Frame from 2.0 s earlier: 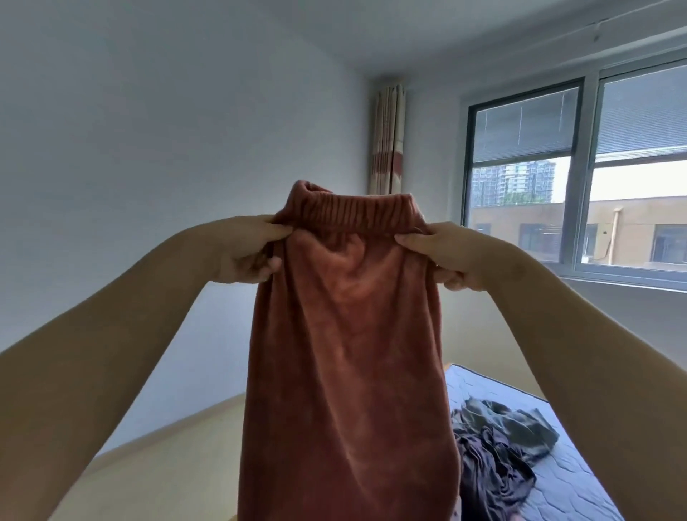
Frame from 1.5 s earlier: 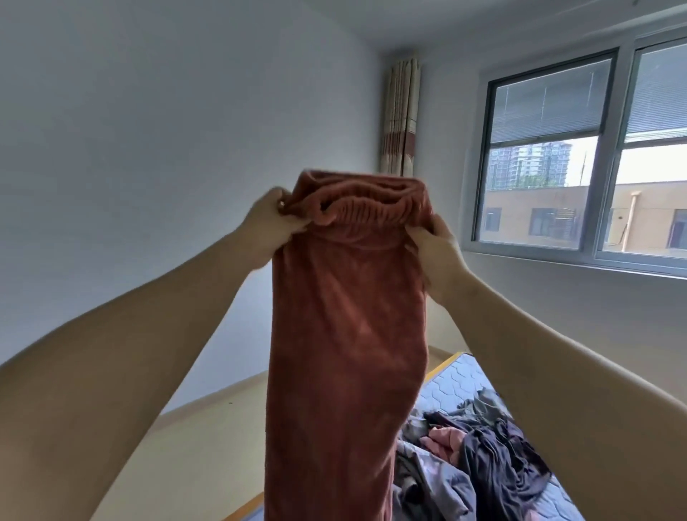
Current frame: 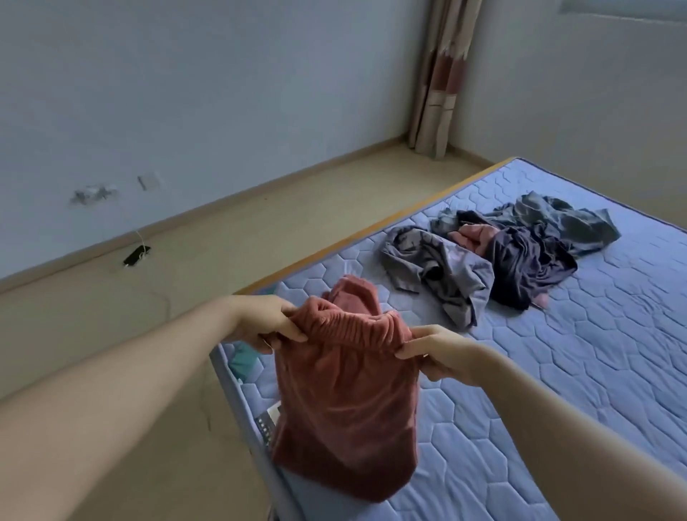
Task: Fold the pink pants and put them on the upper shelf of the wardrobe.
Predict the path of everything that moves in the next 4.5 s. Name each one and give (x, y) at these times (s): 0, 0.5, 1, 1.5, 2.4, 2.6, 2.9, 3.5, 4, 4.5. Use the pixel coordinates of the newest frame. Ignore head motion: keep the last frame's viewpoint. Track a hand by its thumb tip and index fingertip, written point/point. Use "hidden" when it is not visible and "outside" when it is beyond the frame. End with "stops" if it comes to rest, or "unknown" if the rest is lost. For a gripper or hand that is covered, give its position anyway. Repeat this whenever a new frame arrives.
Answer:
pink fleece pants: (346, 397) (343, 357) (348, 360) (350, 358) (345, 410) (345, 385) (345, 367) (351, 379) (341, 380) (383, 397)
left hand: (302, 339)/(304, 335) (322, 298)/(312, 271) (332, 409)/(341, 376) (318, 427)/(337, 407) (307, 428)/(312, 430) (323, 361)/(324, 352) (336, 324)/(340, 302) (333, 364)/(302, 354) (327, 366)/(322, 375) (355, 370)/(355, 378)
right hand: (397, 358)/(394, 355) (379, 308)/(393, 282) (347, 418)/(350, 387) (366, 478)/(356, 439) (375, 454)/(369, 447) (381, 380)/(381, 377) (383, 345)/(400, 323) (370, 378)/(401, 383) (368, 378)/(359, 393) (420, 382)/(406, 393)

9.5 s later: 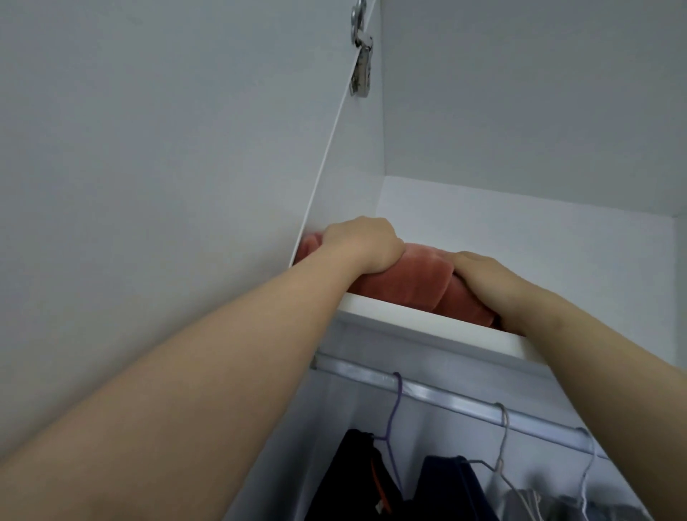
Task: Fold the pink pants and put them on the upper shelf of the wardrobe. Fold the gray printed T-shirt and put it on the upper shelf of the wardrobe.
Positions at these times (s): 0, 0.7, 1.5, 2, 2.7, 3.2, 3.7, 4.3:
left hand: (392, 234)/(386, 240) (664, 303)/outside unknown
right hand: (431, 251)/(425, 271) (677, 326)/(657, 342) unknown

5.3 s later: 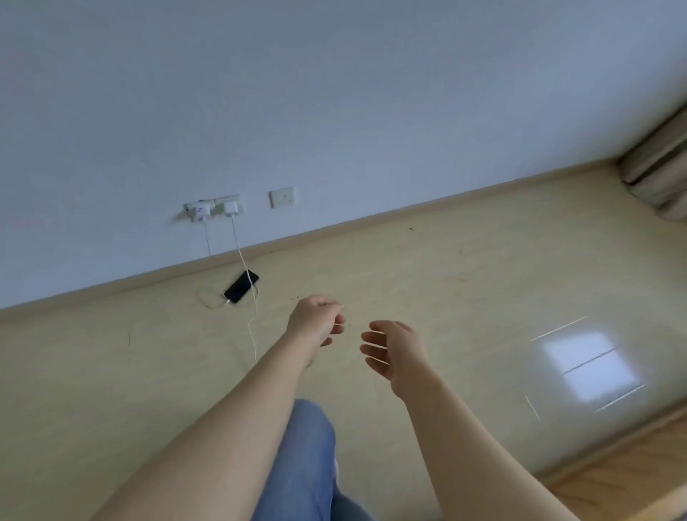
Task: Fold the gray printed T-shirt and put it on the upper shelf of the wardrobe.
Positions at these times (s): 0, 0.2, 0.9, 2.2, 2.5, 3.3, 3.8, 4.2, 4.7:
left hand: (342, 300)/(347, 303) (391, 231)/(398, 234) outside outside outside outside outside unknown
right hand: (375, 324)/(371, 323) (423, 267)/(420, 264) outside outside outside outside outside outside unknown

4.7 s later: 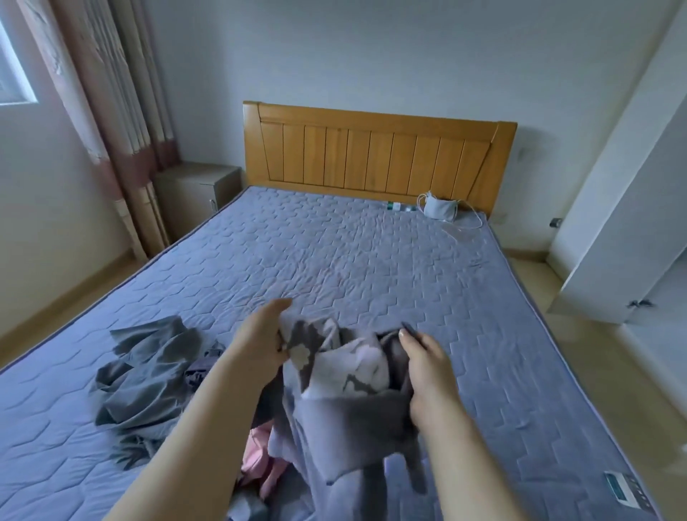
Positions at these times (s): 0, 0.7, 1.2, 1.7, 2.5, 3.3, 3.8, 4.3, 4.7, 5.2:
gray printed T-shirt: (343, 408) (324, 413) (310, 412) (297, 426) (327, 448) (318, 430) (324, 404) (349, 434) (336, 435) (299, 437)
left hand: (300, 301)/(303, 311) (324, 349)/(327, 327) (278, 337)/(306, 309) (278, 323)/(274, 351) (320, 355)/(320, 362) (327, 323)/(340, 324) (244, 265)/(256, 265) (330, 369)/(302, 305) (317, 340)/(335, 340) (297, 303)/(313, 309)
right hand: (395, 330)/(387, 337) (360, 336)/(362, 316) (358, 344)/(364, 346) (344, 385)/(331, 352) (343, 361)/(350, 374) (329, 390)/(330, 385) (404, 315)/(396, 320) (390, 340)/(382, 342) (382, 326)/(370, 326) (333, 354)/(332, 349)

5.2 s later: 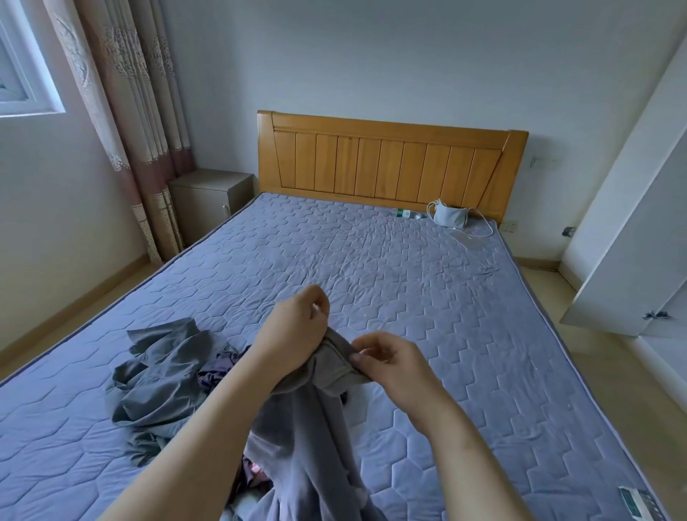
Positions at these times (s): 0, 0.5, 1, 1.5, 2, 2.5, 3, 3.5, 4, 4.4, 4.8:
gray printed T-shirt: (311, 435) (326, 440) (327, 438) (322, 377) (339, 244) (339, 158) (350, 166) (218, 275) (397, 349) (441, 347) (434, 392)
left hand: (311, 305)/(327, 311) (355, 363)/(368, 337) (350, 347)/(374, 332) (322, 266)/(335, 263) (337, 129)/(339, 118) outside outside outside outside/(250, 28) (384, 253)/(370, 232) (382, 343)/(370, 327)
right hand: (345, 355)/(345, 350) (387, 346)/(384, 347) (368, 337)/(362, 343) (368, 308)/(399, 319) (381, 171)/(392, 198) (456, 151)/(453, 160) outside unknown

